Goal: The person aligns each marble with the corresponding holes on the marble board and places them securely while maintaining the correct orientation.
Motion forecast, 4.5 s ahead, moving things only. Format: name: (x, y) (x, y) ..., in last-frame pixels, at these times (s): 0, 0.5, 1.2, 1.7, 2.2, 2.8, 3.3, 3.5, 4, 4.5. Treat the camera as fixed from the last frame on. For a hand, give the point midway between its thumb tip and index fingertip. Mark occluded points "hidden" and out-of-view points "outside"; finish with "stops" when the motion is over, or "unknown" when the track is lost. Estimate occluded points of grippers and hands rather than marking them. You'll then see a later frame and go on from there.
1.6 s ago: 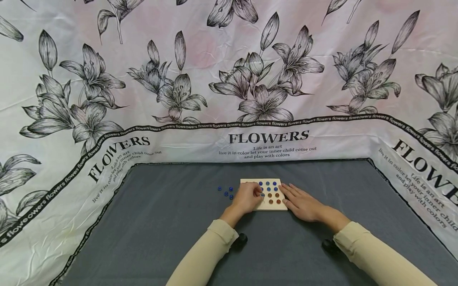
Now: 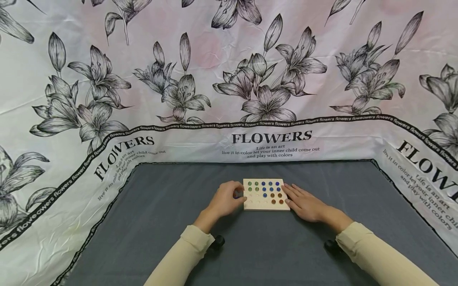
left hand: (249, 193) (233, 192) (226, 187) (227, 186) (228, 186) (228, 188) (228, 188) (227, 188) (228, 187) (234, 187)

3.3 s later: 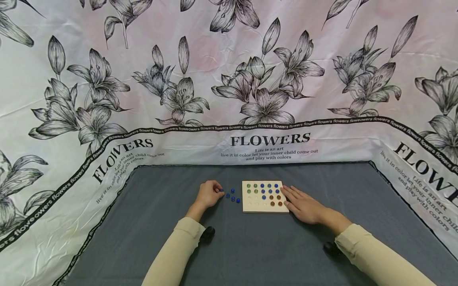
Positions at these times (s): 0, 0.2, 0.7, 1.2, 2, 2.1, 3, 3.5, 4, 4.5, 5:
blue glass marble: (221, 190) (221, 190) (223, 188) (229, 188) (236, 191) (238, 191) (249, 194) (254, 195) (259, 195) (262, 198) (264, 201)
left hand: (227, 191) (226, 190) (227, 189) (233, 189) (240, 191) (241, 191) (254, 193) (259, 194) (264, 194) (267, 198) (268, 201)

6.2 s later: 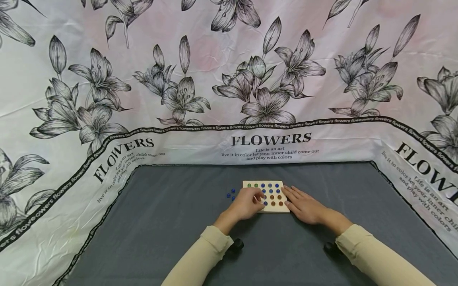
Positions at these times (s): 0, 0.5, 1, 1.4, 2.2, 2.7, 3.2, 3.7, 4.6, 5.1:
blue glass marble: (228, 195) (228, 195) (228, 195) (228, 195) (228, 195) (228, 195) (229, 195) (228, 194) (231, 191) (240, 192)
left hand: (267, 201) (250, 196) (233, 194) (232, 193) (233, 195) (233, 194) (233, 195) (232, 195) (236, 191) (245, 191)

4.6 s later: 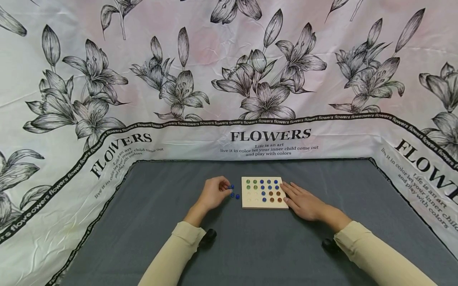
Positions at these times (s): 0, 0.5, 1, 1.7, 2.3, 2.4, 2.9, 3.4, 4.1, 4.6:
blue glass marble: (230, 188) (239, 188) (246, 190) (253, 192) stops
left hand: (235, 188) (244, 188) (251, 189) (257, 192) (259, 192) (259, 192) (259, 191) (250, 186) (234, 182) (233, 183)

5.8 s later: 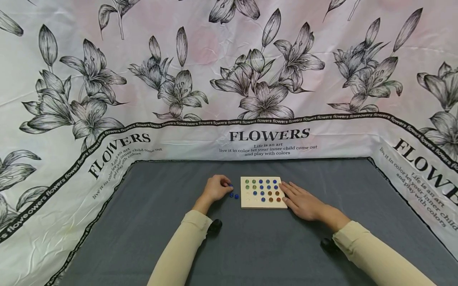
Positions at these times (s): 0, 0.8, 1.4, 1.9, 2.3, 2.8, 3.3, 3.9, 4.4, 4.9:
blue glass marble: (231, 185) (229, 185) (228, 184) (230, 186) (233, 188) (238, 190) (246, 194) (254, 197) stops
left hand: (235, 185) (233, 186) (232, 184) (234, 185) (237, 188) (243, 190) (252, 194) (259, 197) (260, 198) (257, 194)

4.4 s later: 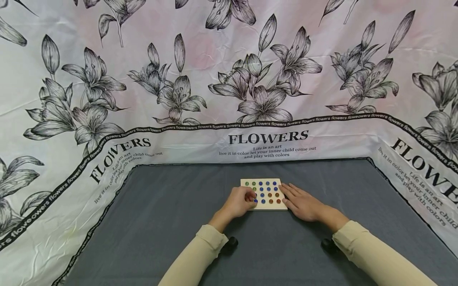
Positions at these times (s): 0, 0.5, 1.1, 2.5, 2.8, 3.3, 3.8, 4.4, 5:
blue glass marble: (231, 197) (231, 197) (231, 197) (231, 197) (231, 196) (231, 196) (231, 196) (233, 194) (241, 194)
left hand: (259, 200) (256, 196) (240, 187) (234, 195) (235, 196) (236, 197) (236, 196) (237, 194) (246, 194)

